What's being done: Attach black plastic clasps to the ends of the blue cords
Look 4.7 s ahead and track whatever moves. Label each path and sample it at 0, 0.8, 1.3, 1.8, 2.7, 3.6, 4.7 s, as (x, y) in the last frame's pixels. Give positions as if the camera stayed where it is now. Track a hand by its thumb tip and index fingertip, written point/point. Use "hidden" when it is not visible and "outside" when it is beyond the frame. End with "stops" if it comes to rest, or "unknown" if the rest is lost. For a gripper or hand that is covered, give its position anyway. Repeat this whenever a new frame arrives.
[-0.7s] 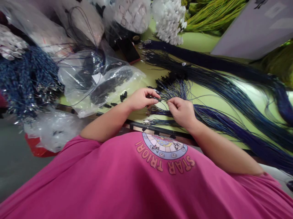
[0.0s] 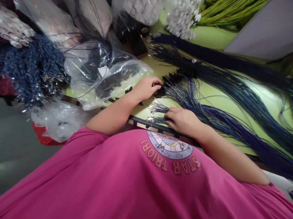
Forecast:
handful of black plastic clasps: (155, 85) (156, 94) (151, 102) (151, 102) (151, 94) (152, 97) (155, 95)
left hand: (159, 87)/(160, 84) (162, 102)/(162, 95) (168, 97)/(161, 97) (165, 95)/(165, 96) (162, 99)/(161, 97) (156, 106)/(159, 103) (163, 102)/(165, 98)
right hand: (168, 119)/(167, 119) (163, 122)/(157, 119) (173, 104)/(169, 106) (176, 103)/(171, 104) (176, 103)/(169, 105) (177, 103)/(173, 102) (177, 104)/(173, 105)

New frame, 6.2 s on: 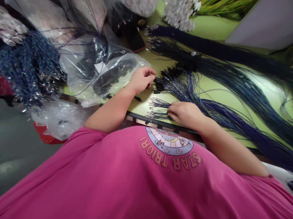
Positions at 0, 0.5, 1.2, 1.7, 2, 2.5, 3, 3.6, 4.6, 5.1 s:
handful of black plastic clasps: (148, 75) (140, 80) (143, 82) (151, 91) (153, 92) (154, 88) (155, 90) (155, 92) (154, 89) (156, 89)
left hand: (154, 79)/(156, 76) (144, 66)/(148, 70) (147, 61)/(152, 75) (160, 87)/(160, 86) (163, 85)/(165, 89) (166, 91)/(161, 93) (163, 96)/(165, 92) (163, 101)/(165, 96) (162, 96)/(163, 92) (164, 95)/(166, 92)
right hand: (169, 115)/(170, 115) (170, 117)/(170, 119) (176, 101)/(173, 104) (177, 98)/(175, 103) (175, 100)/(173, 103) (174, 102)/(173, 104) (175, 100)/(173, 104) (173, 100)/(170, 102) (181, 98)/(175, 95) (177, 96)/(174, 100)

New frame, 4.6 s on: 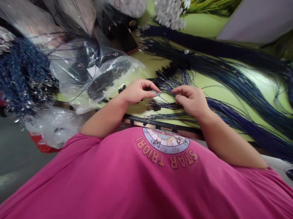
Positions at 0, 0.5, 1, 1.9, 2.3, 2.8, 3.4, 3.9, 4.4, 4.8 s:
handful of black plastic clasps: (148, 90) (151, 90) (152, 91) (155, 104) (154, 104) (153, 92) (151, 91) (150, 91) (151, 93) (152, 95)
single blue cord: (170, 93) (169, 94) (167, 97) (199, 82) (191, 82) hidden hidden hidden hidden hidden
single blue cord: hidden hidden hidden hidden hidden hidden (169, 97) (168, 97) (165, 100) (164, 102)
left hand: (157, 96)/(158, 92) (159, 95)/(161, 92) (161, 98)/(162, 94) (158, 110)/(160, 105) (157, 108)/(158, 109) (157, 86)/(156, 91) (157, 97)/(159, 93) (158, 98)/(159, 94) (161, 102)/(160, 97) (159, 102)/(160, 98)
right hand: (176, 97)/(171, 94) (172, 95)/(170, 99) (169, 99)/(167, 103) (197, 77)/(198, 79) (190, 84)/(190, 79) (165, 112)/(165, 115) (171, 99)/(170, 103) (171, 99)/(169, 102) (168, 101)/(166, 105) (168, 103)/(166, 107)

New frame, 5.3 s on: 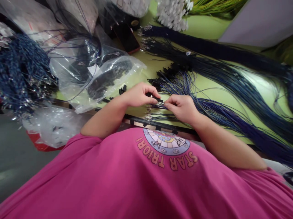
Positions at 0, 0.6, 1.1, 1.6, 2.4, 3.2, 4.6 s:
handful of black plastic clasps: (150, 95) (146, 97) (151, 94) (152, 93) (153, 95) (149, 81) (148, 88)
single blue cord: (163, 103) (165, 103) (166, 102) (168, 99) (166, 101) (164, 87) hidden
left hand: (157, 104)/(160, 100) (151, 106)/(154, 105) (157, 101)/(159, 97) (158, 100)/(159, 96) (162, 103)/(161, 99) (155, 84)/(156, 82) (155, 89)/(153, 86)
right hand: (166, 105)/(165, 108) (169, 103)/(166, 105) (168, 104)/(165, 101) (172, 100)/(169, 103) (168, 101)/(166, 106) (173, 108)/(170, 107) (164, 100)/(164, 106)

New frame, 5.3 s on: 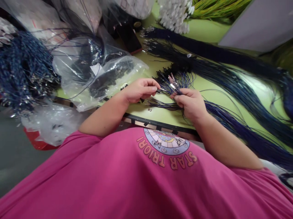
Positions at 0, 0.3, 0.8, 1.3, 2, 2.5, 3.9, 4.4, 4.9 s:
handful of black plastic clasps: (153, 90) (154, 89) (155, 89) (151, 95) (148, 100) (148, 95) (154, 90) (157, 92) (157, 94)
left hand: (159, 89)/(158, 89) (158, 92)/(159, 89) (158, 93)/(159, 89) (153, 100)/(156, 97) (148, 105)/(152, 105) (150, 99)/(152, 96) (159, 93)/(159, 91) (161, 97)/(161, 93) (161, 100)/(161, 96)
right hand: (173, 98)/(171, 98) (171, 96)/(169, 98) (171, 97)/(169, 100) (167, 96)/(167, 100) (163, 104)/(161, 105) (169, 98)/(167, 98) (169, 96)/(175, 102) (168, 97)/(172, 103) (168, 97)/(170, 102)

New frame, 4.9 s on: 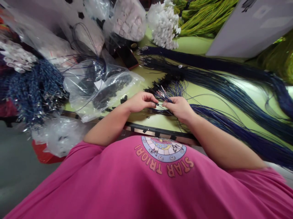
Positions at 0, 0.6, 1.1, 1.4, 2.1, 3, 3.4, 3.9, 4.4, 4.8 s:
bundle of blue cords with metal tips: (212, 118) (219, 120) (218, 118) (214, 118) (212, 118) stops
handful of black plastic clasps: (153, 102) (150, 92) hidden hidden hidden hidden hidden hidden hidden hidden
black plastic clasp: hidden hidden hidden hidden (133, 107) (155, 107) (155, 106) (158, 107) (150, 116) (148, 120)
left hand: (157, 107)/(157, 103) (153, 96)/(154, 93) (146, 91)/(151, 79) (135, 111)/(140, 103) (132, 108)/(135, 104) (156, 108)/(152, 103) (156, 108)/(154, 104) (158, 109)/(154, 105) (151, 118)/(151, 115) (148, 121)/(148, 119)
right hand: (163, 104)/(166, 108) (169, 98)/(169, 100) (160, 110)/(161, 114) (162, 110)/(168, 110) (163, 111)/(164, 112) (164, 109)/(168, 111) (165, 108)/(171, 112) (162, 109)/(167, 113) (161, 106)/(163, 111) (158, 109)/(157, 112)

